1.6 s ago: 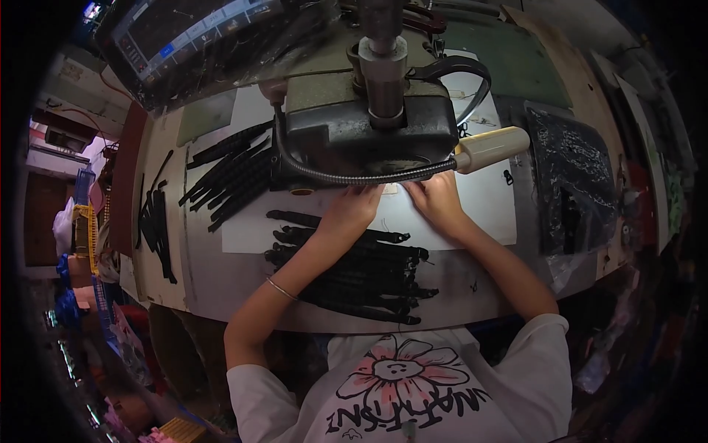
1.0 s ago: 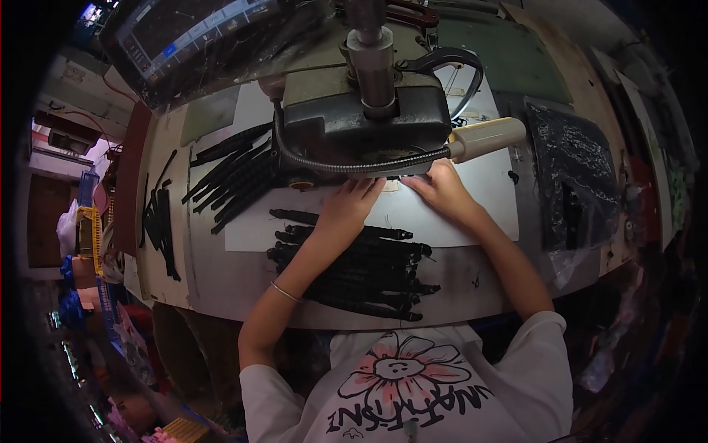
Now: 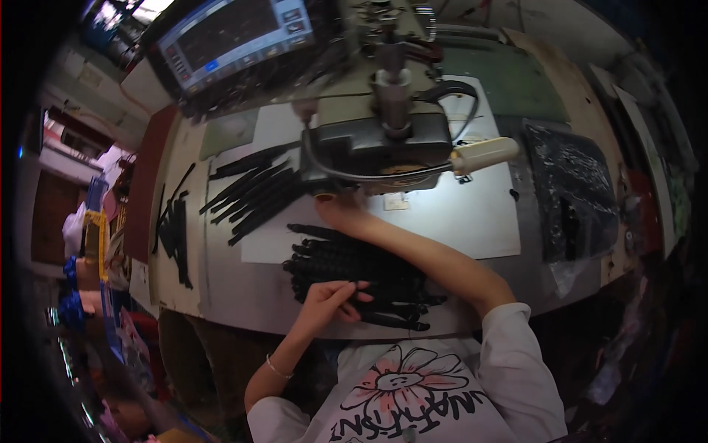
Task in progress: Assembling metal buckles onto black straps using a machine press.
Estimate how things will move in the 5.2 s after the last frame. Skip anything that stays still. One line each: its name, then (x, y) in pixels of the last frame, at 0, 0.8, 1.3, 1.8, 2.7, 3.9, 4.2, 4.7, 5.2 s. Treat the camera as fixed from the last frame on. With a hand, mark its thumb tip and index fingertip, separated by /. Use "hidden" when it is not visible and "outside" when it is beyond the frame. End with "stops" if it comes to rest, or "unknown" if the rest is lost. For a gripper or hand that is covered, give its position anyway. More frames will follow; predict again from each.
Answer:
small black metal buckle: (514, 194) (510, 194) (481, 208) (426, 214) (442, 211) (430, 210) (426, 213) stops
left hand: (351, 283)/(365, 284) (308, 215)/(300, 206) (424, 235)/(426, 226) (422, 223)/(425, 229) (425, 235)/(421, 222) (416, 219)/(409, 217) (413, 220)/(407, 218) (417, 229)/(412, 228) (412, 225)/(406, 220)
right hand: (319, 205)/(320, 208) (502, 204)/(510, 189) (485, 213)/(484, 202) (429, 230)/(430, 219) (446, 210)/(446, 216) (430, 215)/(439, 216) (428, 218)/(436, 220) (426, 224)/(433, 224) (426, 223)/(430, 219)

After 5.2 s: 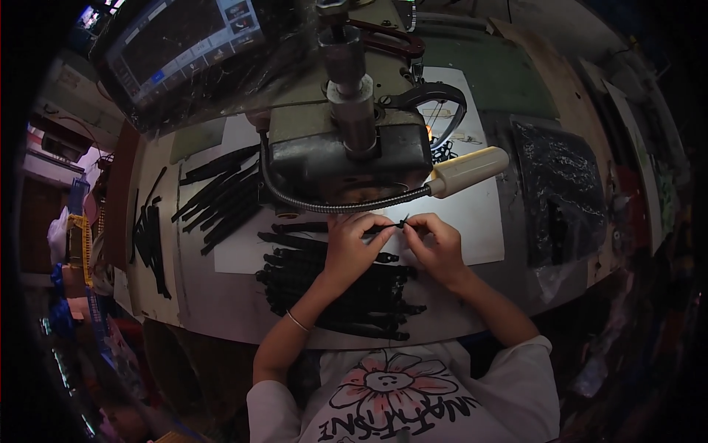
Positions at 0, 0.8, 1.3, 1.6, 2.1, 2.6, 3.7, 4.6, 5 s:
black strap: (330, 228) (331, 229) (329, 229) (316, 217) (314, 211) (312, 213) (319, 213) stops
small black metal buckle: (403, 223) (399, 232) (399, 230) (389, 200) (383, 200) (383, 198) hidden hidden hidden
left hand: (392, 231)/(385, 225) (388, 240)/(385, 229) (383, 236)/(380, 226) (351, 212)/(357, 199) (353, 211)/(364, 198) (357, 212)/(371, 198) (357, 233)/(374, 207) (350, 233)/(375, 204) (349, 235)/(374, 208)
right hand: (407, 228)/(411, 224) (404, 236)/(404, 231) (398, 237)/(401, 233) (385, 197)/(393, 195) (385, 193)/(388, 187) (385, 198)/(398, 178) (394, 205)/(388, 196) (393, 201)/(390, 196) (388, 202)/(389, 195)

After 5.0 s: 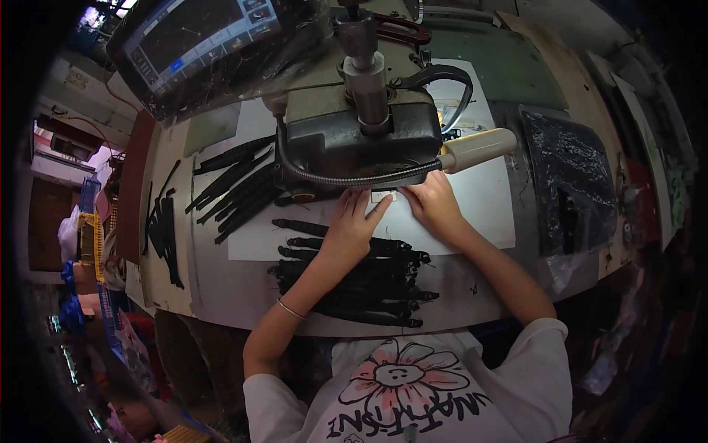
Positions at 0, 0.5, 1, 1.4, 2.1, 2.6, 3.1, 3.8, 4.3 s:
black strap: (334, 194) (339, 209) (332, 211) (347, 236) (335, 235) stops
small black metal buckle: hidden (401, 195) (395, 206) (408, 233) (410, 236) (410, 236) (410, 236) hidden hidden
small black metal buckle: hidden hidden hidden hidden hidden hidden (417, 217) (405, 209) (404, 208)
left hand: (363, 222)/(388, 195) (375, 210)/(374, 198) (379, 215)/(376, 205) (351, 248)/(345, 232) (275, 208)/(277, 198) (360, 222)/(351, 211) (388, 222)/(383, 214) (395, 215)/(390, 209) (395, 217)/(391, 211)
right hand: (401, 190)/(402, 183) (403, 192)/(406, 194) (397, 199)/(395, 209) (415, 236)/(414, 232) (418, 224)/(420, 218) (450, 168)/(463, 173) (422, 217)/(425, 216) (406, 216)/(418, 217) (405, 217)/(413, 218)

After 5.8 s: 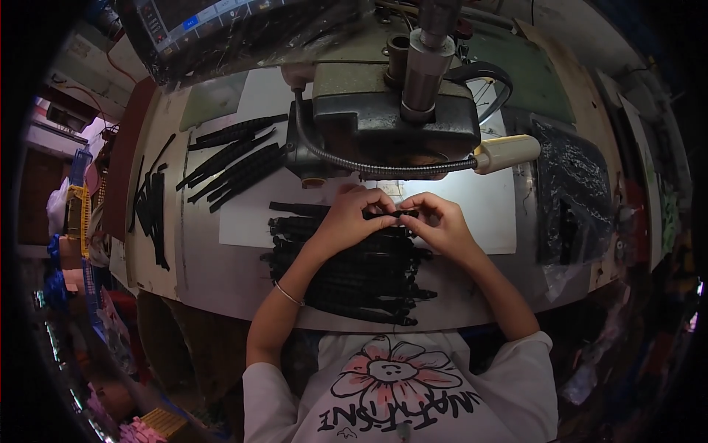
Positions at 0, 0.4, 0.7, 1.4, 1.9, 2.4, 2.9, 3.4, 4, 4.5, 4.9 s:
black strap: (332, 210) (331, 211) (329, 212) (328, 212) (327, 212) (326, 196) (328, 197) (329, 197) (343, 185) (338, 182) (335, 182)
small black metal buckle: (407, 213) (406, 214) (402, 216) (399, 216) (399, 213) (401, 184) hidden hidden hidden hidden hidden
left hand: (396, 226)/(386, 213) (394, 223)/(389, 208) (392, 224)/(385, 213) (386, 220)/(384, 206) (388, 219)/(383, 211) (364, 193)/(379, 181) (369, 191)/(389, 177) (370, 195)/(385, 182) (358, 205)/(395, 186) (357, 210)/(387, 186) (359, 209)/(393, 183)
right hand: (407, 216)/(403, 208) (405, 215)/(406, 211) (406, 217)/(407, 210) (399, 218)/(399, 212) (401, 217)/(405, 212) (401, 176)/(411, 167) (403, 179)/(413, 165) (406, 182)/(408, 176) (406, 182)/(409, 176) (408, 178)/(410, 168) (409, 180)/(411, 166)

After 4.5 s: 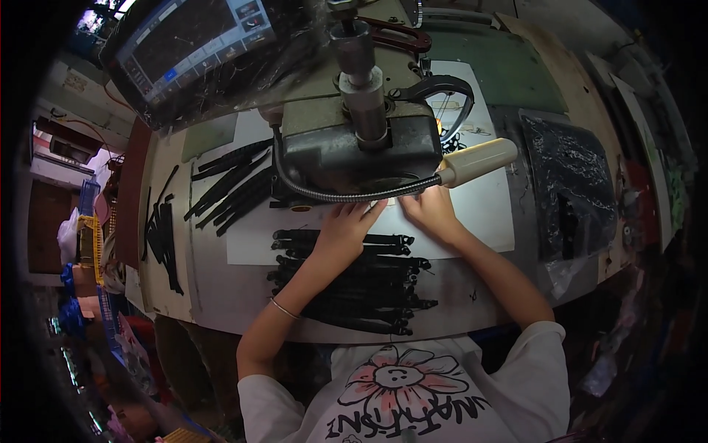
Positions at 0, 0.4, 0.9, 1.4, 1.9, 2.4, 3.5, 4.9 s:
black strap: (330, 203) (328, 203) (328, 200) (326, 217) (341, 221) (354, 224) (326, 235) (326, 235)
small black metal buckle: hidden hidden (408, 192) (387, 239) (399, 231) (409, 223) hidden hidden
small black metal buckle: hidden hidden hidden hidden hidden hidden (424, 217) (410, 222)
left hand: (355, 226)/(381, 200) (357, 224)/(387, 197) (357, 225)/(386, 200) (374, 232)/(395, 236) (322, 296)/(331, 301) (298, 218)/(294, 215) (411, 228)/(414, 215) (399, 227)/(395, 220)
right hand: (402, 190)/(403, 180) (403, 192)/(404, 177) (408, 197)/(414, 188) (393, 256)/(396, 250) (305, 202)/(306, 196) (413, 223)/(419, 217) (432, 219)/(416, 207) (417, 224)/(417, 219)

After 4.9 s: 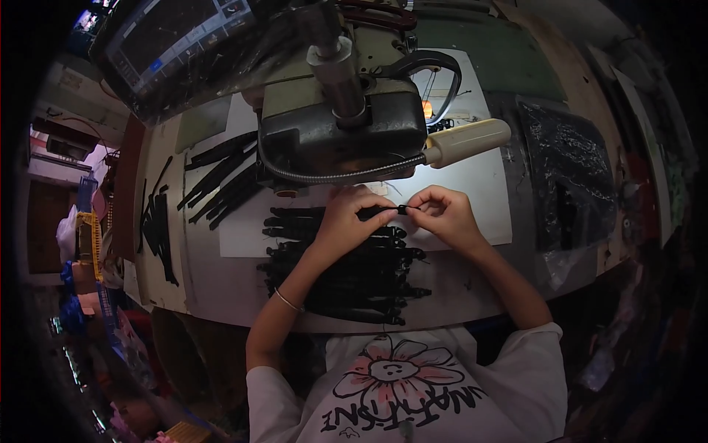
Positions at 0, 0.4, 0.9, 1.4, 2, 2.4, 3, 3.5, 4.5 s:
small black metal buckle: (403, 209) (410, 195) (402, 198) (400, 197) (401, 197) (397, 199) (397, 207) (394, 220) (396, 188)
left hand: (392, 215)/(387, 207) (391, 201)/(385, 196) (394, 209)/(394, 203) (394, 205)/(388, 200) (394, 208)/(392, 202) (393, 209)/(388, 203) (391, 212)/(388, 197) (386, 229)/(383, 215) (365, 204)/(367, 188)
right hand: (410, 212)/(410, 207) (411, 203)/(420, 201) (405, 209)/(412, 206) (404, 209)/(411, 206) (405, 208)/(409, 204) (402, 210)/(407, 206) (401, 212)/(402, 206) (398, 222)/(397, 219) (394, 188)/(400, 192)

